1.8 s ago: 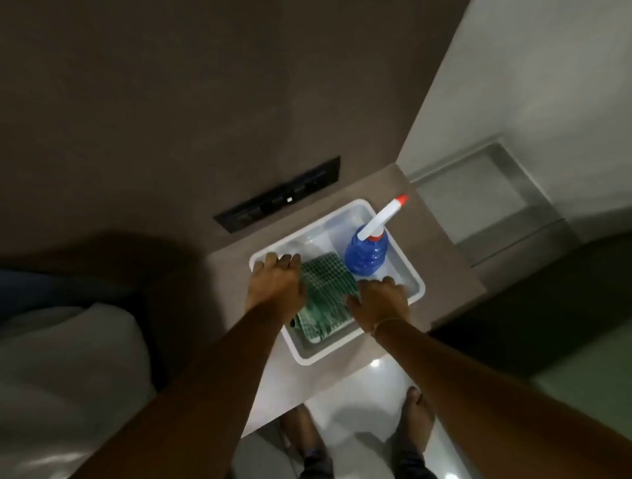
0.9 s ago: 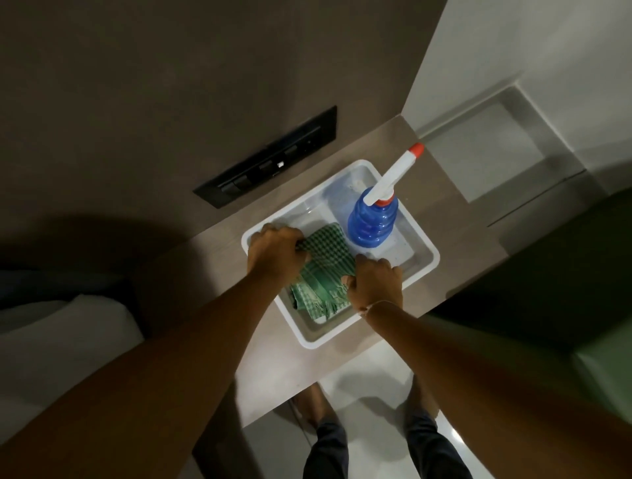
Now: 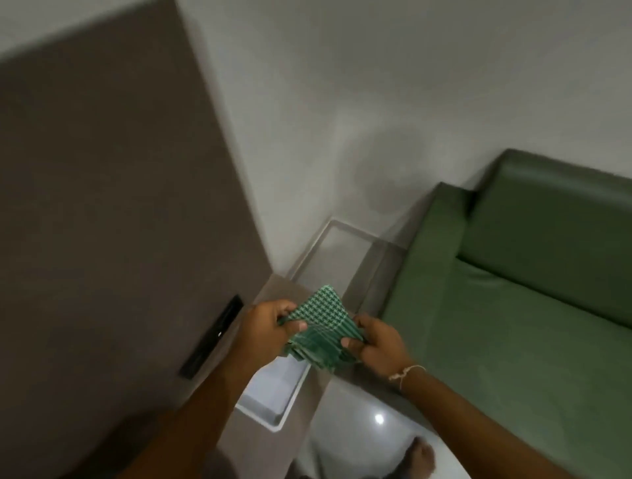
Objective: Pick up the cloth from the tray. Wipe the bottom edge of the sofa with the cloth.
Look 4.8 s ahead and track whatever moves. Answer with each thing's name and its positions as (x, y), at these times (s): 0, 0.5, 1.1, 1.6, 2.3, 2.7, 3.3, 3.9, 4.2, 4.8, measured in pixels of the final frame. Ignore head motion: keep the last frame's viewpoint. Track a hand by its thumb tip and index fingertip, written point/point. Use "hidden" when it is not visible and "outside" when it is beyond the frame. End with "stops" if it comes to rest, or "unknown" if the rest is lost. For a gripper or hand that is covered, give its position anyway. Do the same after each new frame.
green checkered cloth: (322, 329) (606, 407) outside (454, 451) (459, 442) (468, 447) (459, 443) (490, 459) (493, 461) outside
left hand: (304, 326)/(304, 318) (563, 371)/(567, 360) (567, 451)/(566, 449) (479, 425)/(509, 425) (503, 435)/(525, 427) (525, 442)/(549, 436) (537, 453)/(561, 440) (564, 463)/(590, 453) (564, 464)/(592, 455) (578, 469)/(606, 457)
right hand: (343, 342)/(349, 338) (613, 416)/(597, 390) outside/(560, 477) (445, 436)/(444, 437) (462, 433)/(453, 435) (472, 437)/(463, 439) (467, 437)/(450, 431) (495, 452)/(484, 451) (498, 453)/(486, 453) (538, 476)/(527, 475)

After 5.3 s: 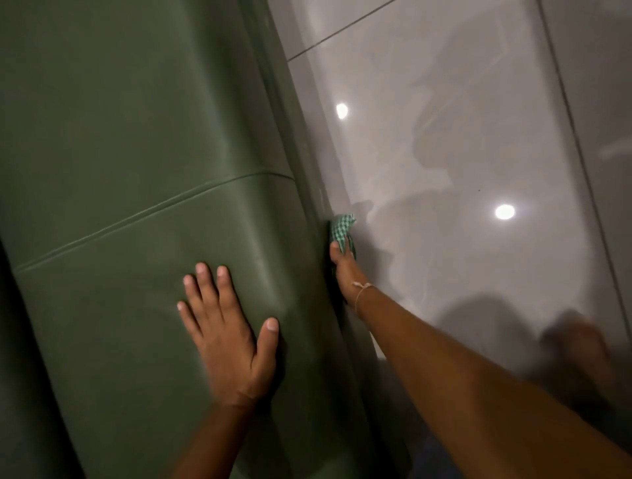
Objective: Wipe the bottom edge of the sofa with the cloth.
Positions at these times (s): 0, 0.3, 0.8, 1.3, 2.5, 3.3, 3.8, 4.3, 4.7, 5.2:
green checkered cloth: (343, 237) (336, 229) (322, 188) (316, 152) (285, 68) (276, 29) outside outside outside outside
left hand: (271, 309)/(217, 264) (254, 288)/(208, 243) (221, 191)/(179, 148) (197, 121)/(150, 75) (178, 75)/(128, 20) outside outside outside outside outside
right hand: (329, 240)/(341, 236) (324, 234)/(335, 229) (312, 196)/(324, 187) (306, 154)/(318, 157) (271, 68)/(290, 76) (263, 22)/(283, 36) outside/(266, 10) outside outside outside

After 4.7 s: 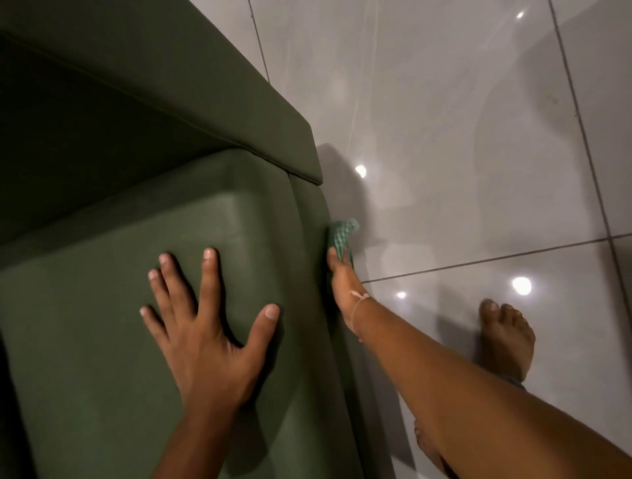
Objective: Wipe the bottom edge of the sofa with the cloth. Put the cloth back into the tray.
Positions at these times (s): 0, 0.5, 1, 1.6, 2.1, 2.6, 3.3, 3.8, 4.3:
green checkered cloth: (341, 243) (345, 271) (366, 354) (387, 439) outside hidden hidden hidden outside
left hand: (268, 306)/(203, 250) (271, 303)/(208, 251) (275, 331)/(215, 279) outside outside unknown
right hand: (325, 246)/(335, 243) (329, 274)/(335, 275) (356, 358)/(359, 346) (377, 452)/(371, 434) outside unknown

